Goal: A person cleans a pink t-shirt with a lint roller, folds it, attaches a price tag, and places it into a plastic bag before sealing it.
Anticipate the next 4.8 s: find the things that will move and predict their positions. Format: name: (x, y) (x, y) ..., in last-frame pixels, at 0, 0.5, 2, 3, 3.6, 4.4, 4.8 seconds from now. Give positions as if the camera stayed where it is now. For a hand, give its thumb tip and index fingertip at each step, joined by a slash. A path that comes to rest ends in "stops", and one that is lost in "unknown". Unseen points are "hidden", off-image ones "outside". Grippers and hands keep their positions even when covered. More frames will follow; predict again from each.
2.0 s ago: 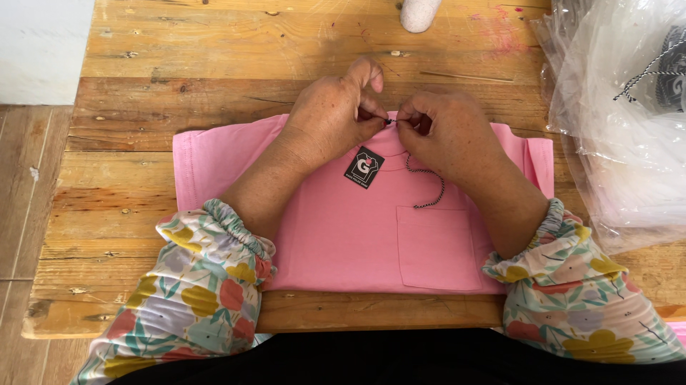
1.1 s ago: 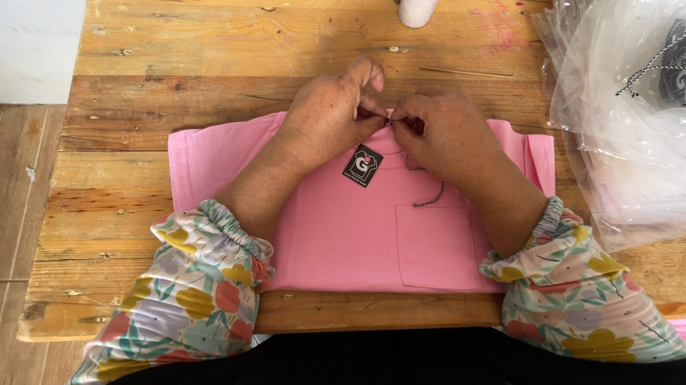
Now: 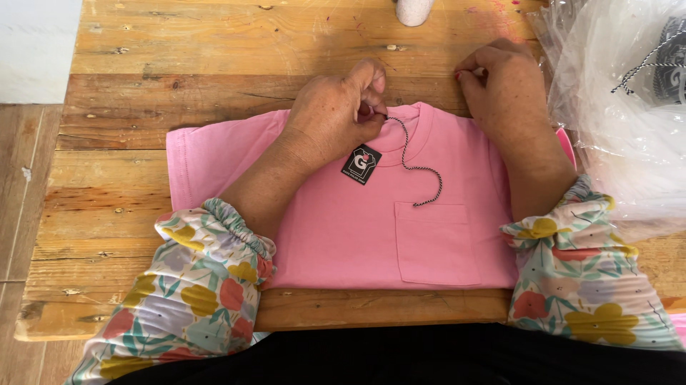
thin wooden stick: (463, 72) hidden (420, 119) (418, 117) stops
right hand: (471, 80)/(462, 76) (452, 107)/(435, 110) (433, 127)/(414, 128) (433, 121)/(413, 121) (436, 124)/(415, 125) stops

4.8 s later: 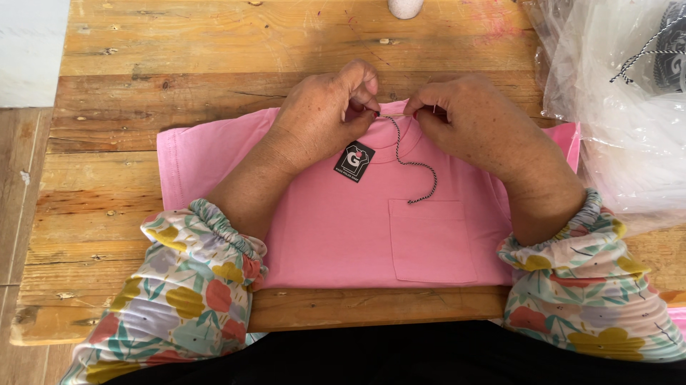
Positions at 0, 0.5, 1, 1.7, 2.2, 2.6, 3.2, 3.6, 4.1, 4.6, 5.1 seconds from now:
black price tag: (355, 160) (355, 160) (355, 160) (355, 160) (355, 160) (355, 160) (355, 160) (355, 160) (355, 160) (354, 160) (381, 122)
black-and-white striped string: (400, 160) (401, 158) (399, 156) (400, 155) (399, 154) (399, 153) (402, 147) (385, 113) (376, 114) (386, 117) hidden
thin wooden stick: (405, 115) (398, 116) (396, 115) (396, 113) (399, 113) (396, 114) (407, 107) (447, 95) (420, 90) hidden hidden
left hand: (367, 123)/(370, 100) (367, 124)/(371, 100) (348, 113)/(353, 102) (360, 111)/(351, 117) (355, 113)/(351, 119) (356, 117)/(357, 118) (350, 110)/(346, 114) (317, 109)/(321, 104) (314, 115)/(314, 107) (349, 164)/(357, 140) (375, 128)/(385, 107)
right hand: (427, 120)/(409, 124) (418, 120)/(399, 122) (411, 120)/(396, 120) (415, 118)/(402, 120) (418, 119)/(403, 121) (414, 120)/(399, 120) (426, 112)/(412, 114) (435, 111)/(422, 106) (440, 155)/(406, 152) (411, 121)/(391, 103) (393, 122)/(385, 118)

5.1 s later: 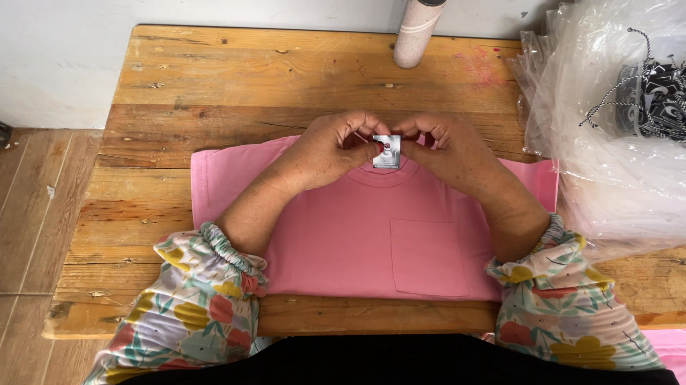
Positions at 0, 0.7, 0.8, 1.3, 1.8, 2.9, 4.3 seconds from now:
black-and-white striped string: hidden hidden hidden (400, 141) (378, 128) (399, 137) (381, 132)
left hand: (381, 156)/(389, 140) (382, 155)/(387, 141) (388, 157)/(389, 141) (380, 141)/(379, 135) (369, 126)/(369, 123) (339, 137)/(341, 132) (378, 136)/(370, 100)
right hand: (396, 152)/(389, 148) (390, 151)/(392, 152) (392, 153)/(391, 152) (388, 176)/(388, 115) (381, 165)/(380, 140) (407, 130)/(403, 127) (384, 147)/(377, 146)

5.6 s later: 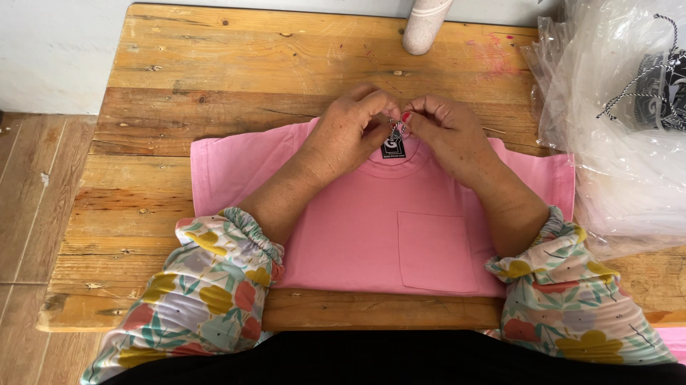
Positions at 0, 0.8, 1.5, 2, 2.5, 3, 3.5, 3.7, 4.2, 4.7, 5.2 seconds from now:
black-and-white striped string: (398, 127) (391, 120) (407, 108) (393, 124) (393, 112) (399, 128) (401, 129) (398, 127) stops
left hand: (392, 133)/(396, 119) (392, 123)/(390, 112) (391, 128)/(394, 119) (389, 136)/(385, 109) (391, 137)/(382, 111) (389, 134)/(388, 125) (394, 136)/(391, 128) (388, 127)/(385, 128) (390, 128)/(384, 123) (386, 124)/(378, 123) (380, 128)/(375, 123)
right hand: (408, 122)/(400, 126) (410, 128)/(407, 123) (405, 120)/(411, 100) (393, 126)/(391, 127) (404, 120)/(406, 116) (410, 129)/(402, 131) (407, 128)/(399, 124) (407, 126)/(399, 124) (406, 131)/(401, 123) (415, 133)/(403, 126) (417, 133)/(405, 128)

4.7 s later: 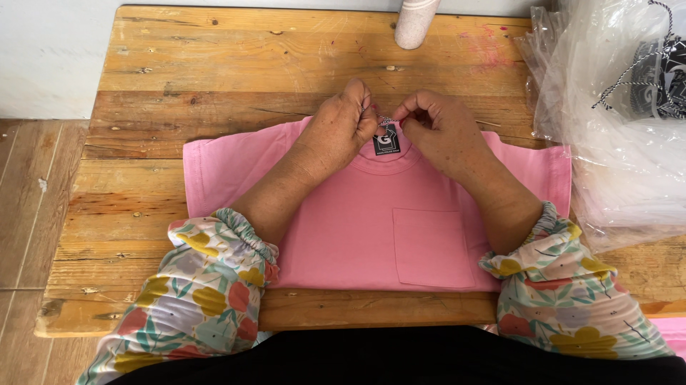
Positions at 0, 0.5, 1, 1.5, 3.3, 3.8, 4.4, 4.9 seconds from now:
pink t-shirt: (370, 213) (370, 213) (370, 213) (394, 215) outside (372, 175) (368, 144) (368, 133)
black price tag: (386, 140) (385, 139) (382, 134) (384, 139) outside hidden hidden hidden
black-and-white striped string: (385, 122) (385, 123) (289, 145) (182, 170) stops
thin wooden stick: (488, 123) (488, 123) (424, 106) (506, 122) (455, 110) hidden hidden hidden
left hand: (378, 121)/(371, 121) (373, 126)/(368, 121) (388, 148)/(388, 133) (489, 152)/(487, 134) outside (236, 229)/(241, 199) (243, 163)/(236, 155) (307, 191)/(316, 163)
right hand: (408, 129)/(396, 123) (410, 129)/(398, 125) (428, 109)/(418, 97) (514, 125)/(512, 117) outside (536, 262)/(525, 251) (535, 175)/(533, 169) (522, 177)/(541, 146)

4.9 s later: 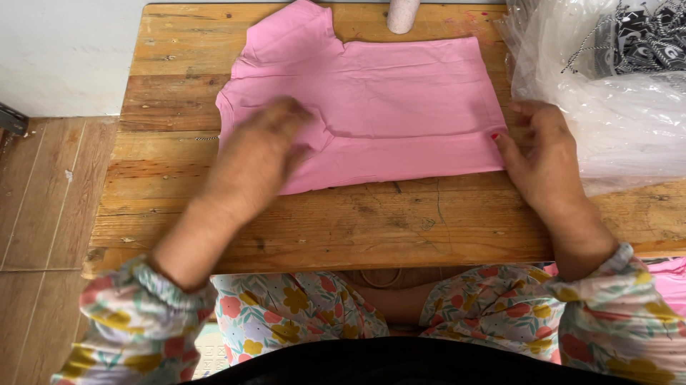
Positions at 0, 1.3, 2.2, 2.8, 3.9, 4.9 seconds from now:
pink t-shirt: (364, 109) (360, 115) (360, 117) (345, 103) (347, 115) (374, 112)
left hand: (312, 156)/(319, 131) (238, 195)/(248, 174) (356, 234)/(346, 178) (308, 231)/(289, 180) (259, 216)/(256, 190) (287, 150)/(285, 109)
right hand: (503, 143)/(517, 113) (493, 192)/(476, 175) (453, 197)/(443, 152) (333, 143)/(327, 136) (336, 172)/(329, 176) (295, 131)/(286, 113)

